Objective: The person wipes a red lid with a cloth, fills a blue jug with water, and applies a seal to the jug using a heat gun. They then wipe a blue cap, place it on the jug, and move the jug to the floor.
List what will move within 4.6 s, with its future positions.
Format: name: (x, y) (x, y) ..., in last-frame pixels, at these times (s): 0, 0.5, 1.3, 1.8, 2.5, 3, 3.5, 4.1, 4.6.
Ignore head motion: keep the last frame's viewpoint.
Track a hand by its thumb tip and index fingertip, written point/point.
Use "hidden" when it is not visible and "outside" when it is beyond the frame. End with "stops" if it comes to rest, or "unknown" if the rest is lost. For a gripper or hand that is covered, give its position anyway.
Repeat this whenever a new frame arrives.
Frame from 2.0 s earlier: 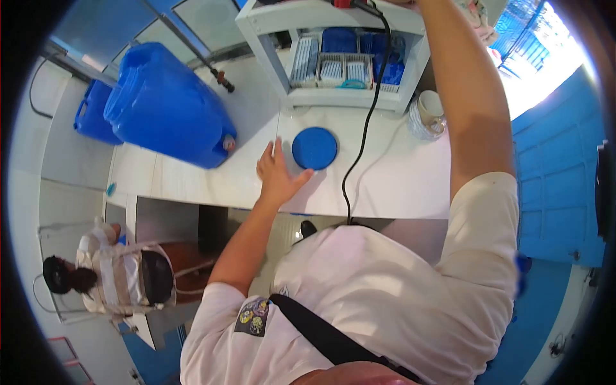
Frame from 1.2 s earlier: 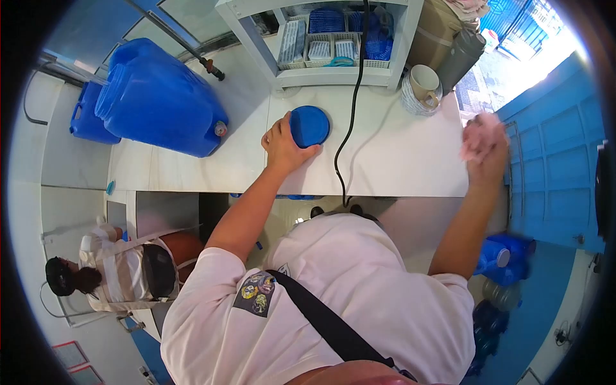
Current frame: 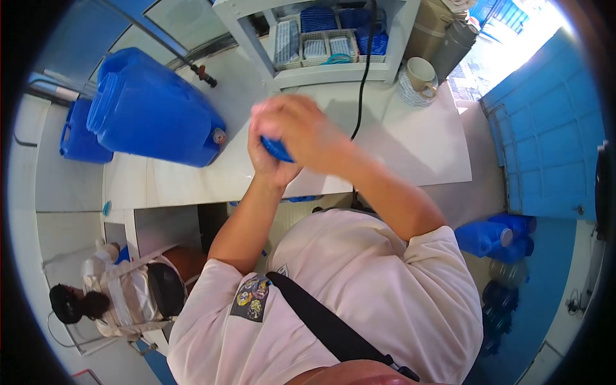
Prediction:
round blue cap: (281, 141) (268, 113) (270, 103) (245, 97) (241, 107) (252, 130) (239, 106) (255, 127) (250, 111)
pink cloth: (269, 117) (280, 110) (248, 134) (231, 132) (219, 130) (235, 101) (222, 135) (229, 99) (242, 96)
left hand: (248, 117)/(283, 100) (219, 102)/(268, 71) (202, 103)/(260, 62) (191, 102)/(243, 65) (201, 102)/(241, 73) (207, 112)/(244, 75) (190, 106)/(237, 70) (206, 107)/(250, 74) (196, 111)/(222, 77)
right hand: (277, 131)/(263, 124) (306, 131)/(282, 120) (253, 168)/(230, 156) (247, 175)/(222, 166) (234, 159)/(212, 139) (240, 117)/(234, 89) (238, 150)/(220, 145) (242, 119)/(226, 100) (261, 111)/(236, 103)

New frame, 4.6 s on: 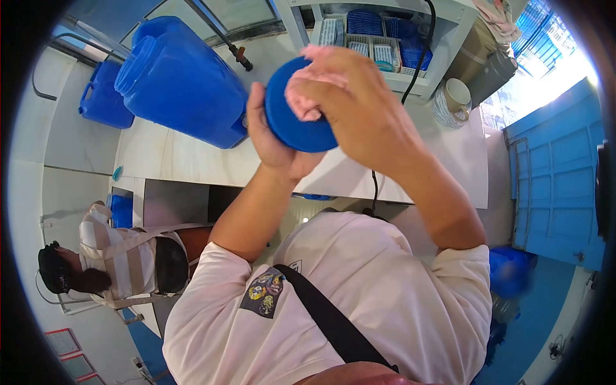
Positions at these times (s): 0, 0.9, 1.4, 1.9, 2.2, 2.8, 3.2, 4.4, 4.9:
round blue cap: (307, 105) (317, 93) (341, 117) (314, 105) (299, 97) (323, 107) (303, 133) (283, 106) (304, 111)
pink cloth: (312, 89) (309, 117) (316, 99) (334, 72) (332, 127) (297, 98) (295, 88) (281, 84) (292, 66)
left hand: (248, 92)/(286, 62) (255, 85)/(319, 68) (293, 109)/(332, 62) (244, 90)/(286, 48) (220, 104)/(273, 45) (272, 119)/(304, 67) (291, 151)/(317, 86) (221, 96)/(280, 56) (227, 90)/(273, 45)
right hand: (327, 109)/(305, 95) (307, 164)/(288, 151) (330, 107)/(316, 95) (334, 113)/(312, 93) (332, 144)/(313, 123) (300, 152)/(281, 138) (316, 124)/(293, 120) (296, 120)/(284, 95) (304, 112)/(284, 94)

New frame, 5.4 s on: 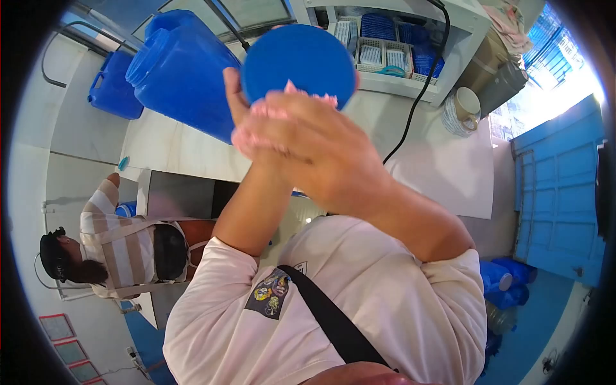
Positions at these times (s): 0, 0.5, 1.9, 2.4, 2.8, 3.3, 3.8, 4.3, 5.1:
round blue cap: (298, 74) (321, 109) (306, 97) (335, 128) (341, 126) (348, 123) stops
pink cloth: (281, 116) (355, 79) (290, 142) (390, 138) (386, 135) (347, 142) (307, 155) (278, 162) (274, 182)
left hand: (221, 91)/(282, 45) (277, 132)/(298, 47) (247, 88)/(301, 60) (348, 131)/(321, 112) (362, 135)/(349, 110) (292, 127)/(267, 115) (226, 177)/(221, 167) (228, 159)/(241, 155) (224, 192)/(227, 185)
right hand: (288, 150)/(266, 136) (363, 89)/(362, 60) (310, 164)/(284, 161) (416, 122)/(406, 113) (404, 116)/(389, 113) (402, 99)/(389, 88) (386, 82)/(375, 107) (315, 114)/(308, 120) (307, 118)/(314, 122)

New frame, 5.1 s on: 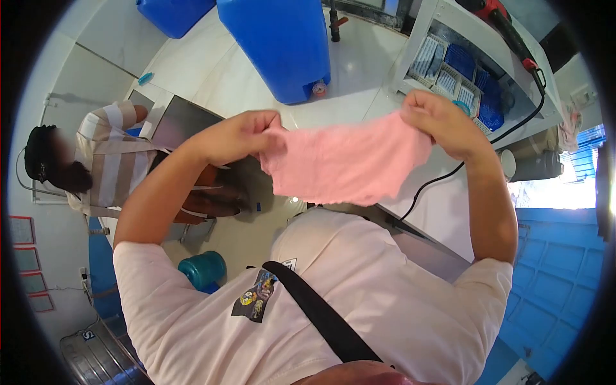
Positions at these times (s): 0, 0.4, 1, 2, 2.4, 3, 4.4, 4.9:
pink cloth: (345, 161) (334, 123) (347, 38) outside hidden hidden (273, 88) (285, 73)
left hand: (281, 148)/(286, 141) (332, 114)/(335, 102) outside outside outside outside outside (201, 9)/outside
right hand: (406, 117)/(406, 122) (354, 151)/(347, 133) (345, 41)/(349, 22) outside (320, 1)/(315, 0) outside (265, 94)/(252, 83) (286, 94)/(270, 86)

